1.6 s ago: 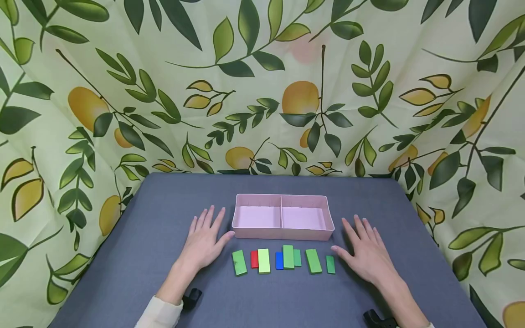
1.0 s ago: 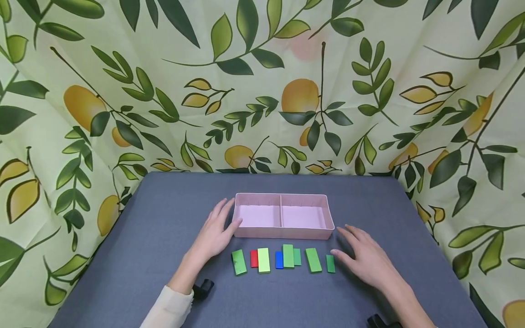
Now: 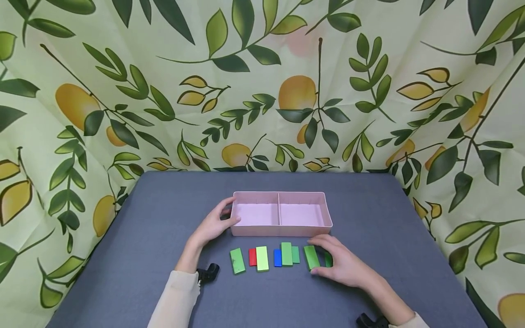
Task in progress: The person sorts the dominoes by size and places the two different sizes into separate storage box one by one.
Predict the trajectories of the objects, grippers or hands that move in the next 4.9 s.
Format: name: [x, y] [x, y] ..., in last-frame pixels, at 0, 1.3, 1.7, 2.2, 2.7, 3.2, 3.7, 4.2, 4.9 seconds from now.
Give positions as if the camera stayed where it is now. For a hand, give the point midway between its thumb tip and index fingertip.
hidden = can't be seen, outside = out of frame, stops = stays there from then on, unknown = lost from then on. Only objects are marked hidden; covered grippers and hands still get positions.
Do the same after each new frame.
large green domino: [312, 257] [309, 255] [309, 233] [304, 201] [292, 206] [286, 214] stops
right hand: [313, 259] [310, 257] [310, 236] [306, 204] [293, 207] [287, 215] [285, 216] [289, 212] [287, 225]

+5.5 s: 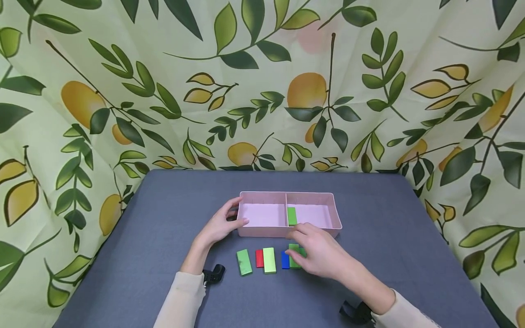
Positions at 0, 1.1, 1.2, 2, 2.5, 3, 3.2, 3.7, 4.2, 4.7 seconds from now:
large green domino: [294, 256] [294, 258] [294, 258] [297, 253] [302, 223] [303, 211] [302, 211] [303, 211] [300, 216] [299, 216]
right hand: [290, 250] [291, 261] [292, 261] [296, 251] [301, 223] [301, 211] [301, 211] [300, 214] [299, 221] [295, 218]

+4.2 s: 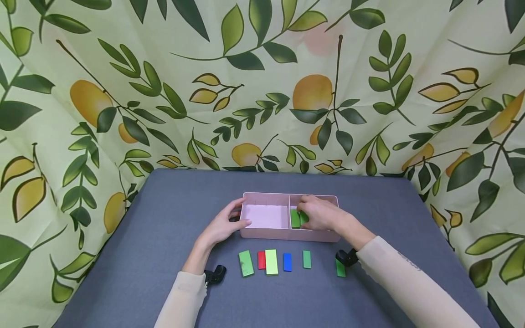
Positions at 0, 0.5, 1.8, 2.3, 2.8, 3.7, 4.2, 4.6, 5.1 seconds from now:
large lime-green domino: [272, 261] [272, 261] [272, 261] [272, 261] [271, 263] [274, 265] [282, 257] [295, 248] [310, 231]
right hand: [303, 223] [299, 220] [286, 241] [276, 260] [269, 272] [271, 271] [280, 262] [292, 254] [307, 236]

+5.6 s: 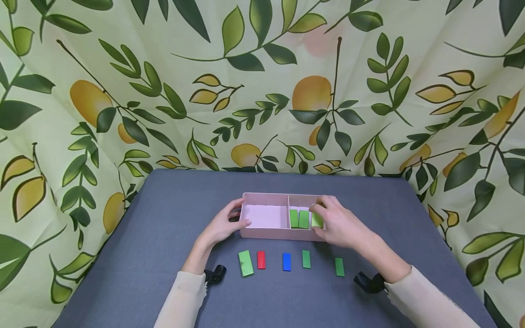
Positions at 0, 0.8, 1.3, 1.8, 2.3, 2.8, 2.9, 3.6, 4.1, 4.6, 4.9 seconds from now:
right hand: [315, 222] [313, 219] [312, 222] [310, 215] [299, 219] [286, 229] [282, 231] [258, 254] [249, 266] [244, 273] [244, 277]

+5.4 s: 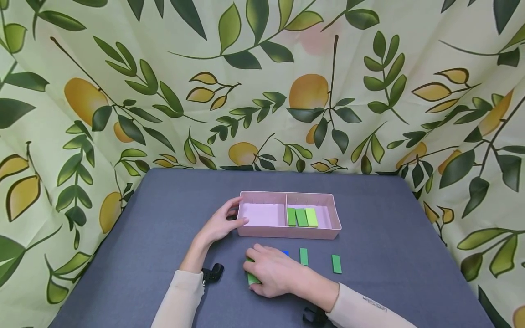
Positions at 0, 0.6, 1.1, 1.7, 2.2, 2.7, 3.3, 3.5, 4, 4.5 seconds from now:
large green domino with a smudge: [252, 273] [274, 263] [292, 243] [310, 215] [319, 210] [321, 213] stops
right hand: [251, 283] [273, 270] [290, 247] [308, 216] [318, 209] [320, 215] [320, 215] [320, 212] [325, 208] [335, 212]

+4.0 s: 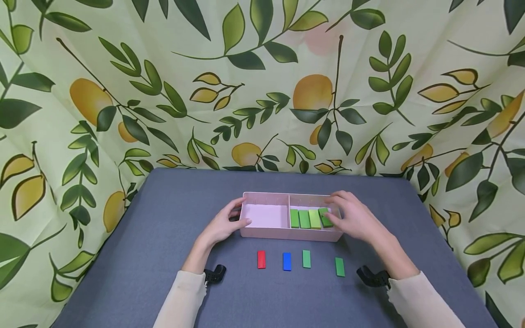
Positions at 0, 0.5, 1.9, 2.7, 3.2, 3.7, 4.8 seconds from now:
small red domino: [262, 260] [262, 260] [262, 260] [262, 260] [264, 260] [267, 261] [270, 215]
left hand: [250, 211] [249, 211] [247, 218] [272, 260] [272, 267] [273, 264] [277, 217]
right hand: [329, 210] [338, 214] stops

